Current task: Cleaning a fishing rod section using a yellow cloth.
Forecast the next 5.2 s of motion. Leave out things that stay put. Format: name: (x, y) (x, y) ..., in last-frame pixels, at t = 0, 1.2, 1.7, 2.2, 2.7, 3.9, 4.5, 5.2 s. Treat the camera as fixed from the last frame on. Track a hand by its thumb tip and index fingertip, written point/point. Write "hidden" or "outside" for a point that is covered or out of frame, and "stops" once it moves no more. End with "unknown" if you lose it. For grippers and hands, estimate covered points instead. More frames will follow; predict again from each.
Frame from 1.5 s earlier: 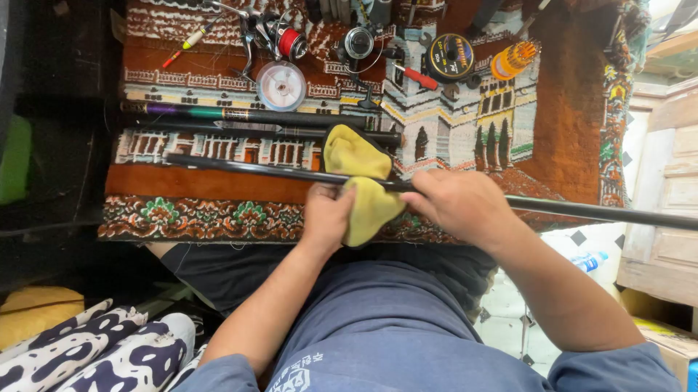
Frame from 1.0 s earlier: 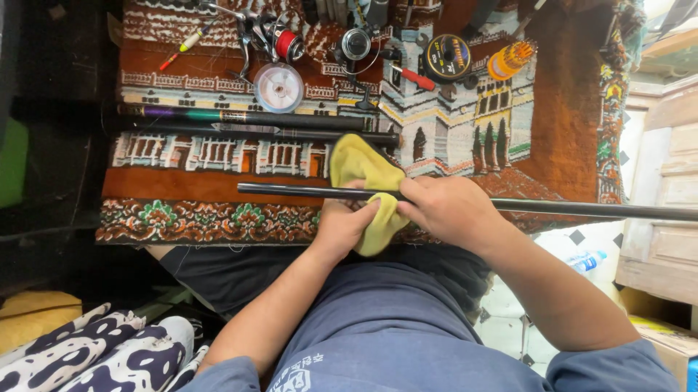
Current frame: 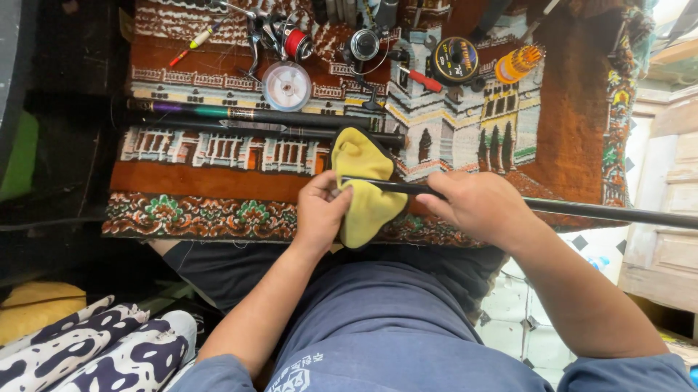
yellow cloth: (365, 188) (371, 195) (376, 196) (371, 190) (347, 194) (323, 180) (326, 175) (339, 177)
black telescopic fishing rod: (517, 204) (534, 192) (536, 185) (531, 190) (501, 192) (482, 195) (470, 192) (436, 184)
left hand: (355, 188)/(349, 173) (387, 197)/(387, 188) (383, 195)/(387, 179) (386, 203)/(384, 188) (326, 169)/(330, 169) (313, 169)/(316, 160) (322, 168)/(318, 158) (341, 170)/(336, 166)
right hand: (424, 198)/(440, 192) (395, 210)/(402, 191) (392, 198)/(400, 177) (402, 205)/(394, 184) (404, 188)/(416, 174) (425, 196)/(443, 187) (428, 197)/(442, 183) (417, 187)/(430, 185)

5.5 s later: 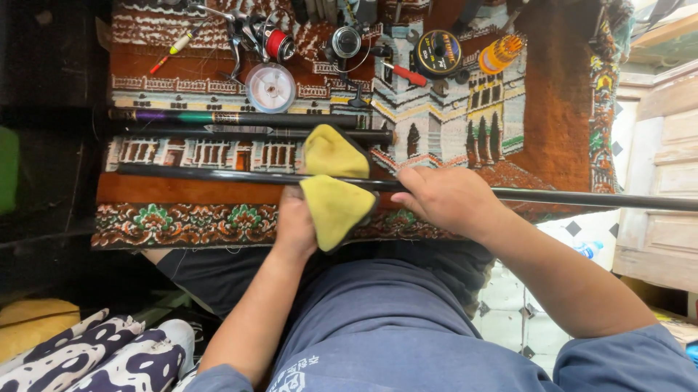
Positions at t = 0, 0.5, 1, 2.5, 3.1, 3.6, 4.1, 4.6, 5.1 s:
yellow cloth: (337, 187) (355, 192) (344, 189) (370, 185) (379, 190) (369, 191) (366, 190) stops
black telescopic fishing rod: (408, 187) (390, 189) (386, 188) (377, 177) (386, 185) (386, 192) (380, 190) (387, 186) (393, 186)
left hand: (338, 182)/(337, 177) (356, 186)/(355, 182) (346, 183)/(345, 180) (369, 180)/(367, 193) (389, 190)/(386, 185) (375, 192)/(369, 172) (369, 191)/(360, 169) stops
right hand: (398, 193)/(410, 183) (390, 200)/(404, 187) (405, 199)/(412, 182) (411, 187)/(412, 169) (408, 195)/(411, 176) (399, 203)/(400, 183) (419, 199)/(415, 183) (399, 196)/(398, 174) (392, 194)/(393, 178)

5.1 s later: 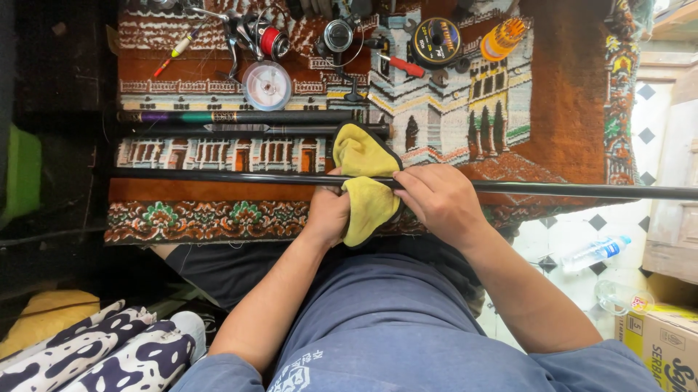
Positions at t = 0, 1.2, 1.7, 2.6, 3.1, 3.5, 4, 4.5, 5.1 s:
black telescopic fishing rod: (395, 182) (411, 188) (418, 184) (441, 187) (442, 189) (446, 186) (446, 185) (451, 184) (459, 183)

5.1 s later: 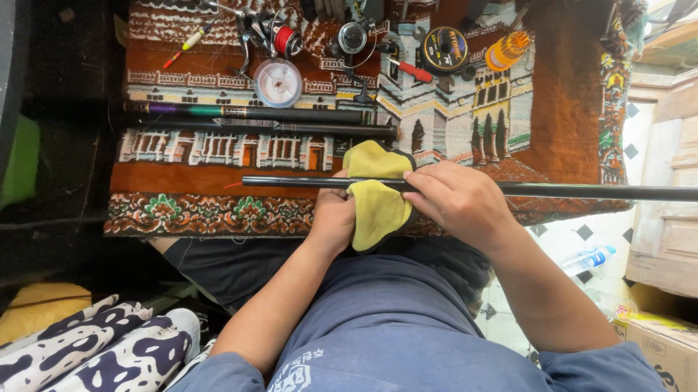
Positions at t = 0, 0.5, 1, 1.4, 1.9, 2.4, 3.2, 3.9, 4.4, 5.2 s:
yellow cloth: (377, 194) (382, 196) (381, 198) (379, 195) (379, 196) (375, 192) (381, 203) (352, 185) (353, 184) (341, 181)
black telescopic fishing rod: (469, 187) (487, 190) (495, 191) (505, 189) (527, 192) (530, 187) (540, 197) (489, 189) (465, 187) (432, 180)
left hand: (380, 187)/(372, 170) (390, 196)/(380, 172) (389, 194)/(381, 178) (371, 197)/(374, 185) (377, 189)/(373, 173) (371, 188)/(369, 167) (386, 197)/(379, 180) (343, 169)/(341, 169) (356, 162)/(353, 162) (340, 166)/(337, 163)
right hand: (408, 191)/(408, 175) (405, 195)/(404, 178) (408, 193)/(406, 180) (410, 188)/(409, 173) (411, 189)/(410, 171) (401, 186)/(400, 171) (397, 194)/(390, 187) (411, 186)/(412, 170) (402, 187)/(403, 172) (423, 189)/(423, 174)

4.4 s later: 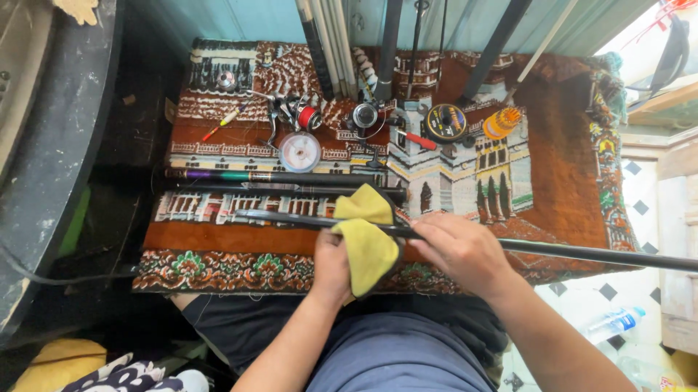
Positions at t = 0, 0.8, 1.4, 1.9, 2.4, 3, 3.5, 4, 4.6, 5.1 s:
yellow cloth: (366, 237) (355, 234) (378, 246) (367, 242) (384, 252) (384, 252) (374, 241) (369, 240) (378, 244) (382, 247)
black telescopic fishing rod: (467, 240) (437, 234) (409, 241) (409, 241) (405, 248) (405, 249) (421, 237) (443, 240) (461, 245) (473, 244)
left hand: (369, 217)/(366, 217) (355, 221)/(352, 219) (371, 248)/(373, 245) (368, 235)/(364, 225) (378, 253)/(377, 243) (391, 255)/(383, 233) (382, 238)/(374, 229) (368, 231)/(364, 227) (374, 236)/(378, 235) (383, 239)/(379, 234)
right hand: (410, 240)/(410, 226) (429, 242)/(429, 228) (416, 248)/(414, 233) (414, 247)/(414, 235) (410, 251)/(408, 237) (405, 253)/(402, 239) (420, 244)/(417, 230) (421, 245)/(420, 231) (407, 245)/(405, 231) (406, 245)/(406, 231)

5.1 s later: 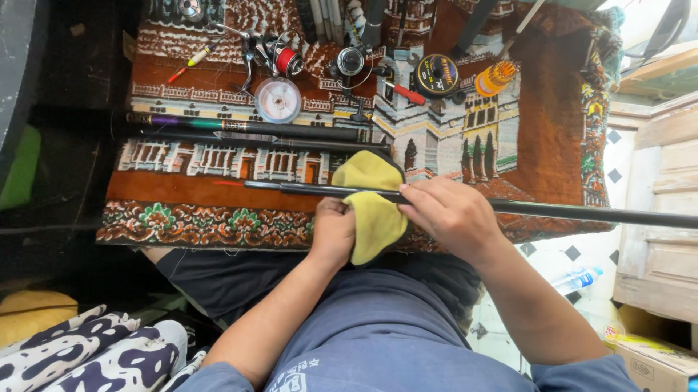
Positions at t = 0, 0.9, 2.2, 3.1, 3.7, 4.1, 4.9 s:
yellow cloth: (371, 205) (369, 202) (377, 209) (311, 191) (310, 188) (347, 203) (326, 196)
black telescopic fishing rod: (471, 204) (496, 207) (528, 198) (456, 185) (444, 193) (416, 201) (340, 185)
left hand: (373, 197)/(368, 192) (371, 192)/(368, 185) (387, 205)/(382, 191) (300, 174)/(304, 170) (304, 178)/(305, 175) (339, 189)/(343, 186) (329, 189)/(329, 188)
right hand: (399, 204)/(400, 188) (401, 202)/(400, 189) (394, 194)/(395, 190) (422, 191)/(426, 164) (439, 198)/(448, 185) (423, 200)/(428, 204) (417, 194)/(422, 175)

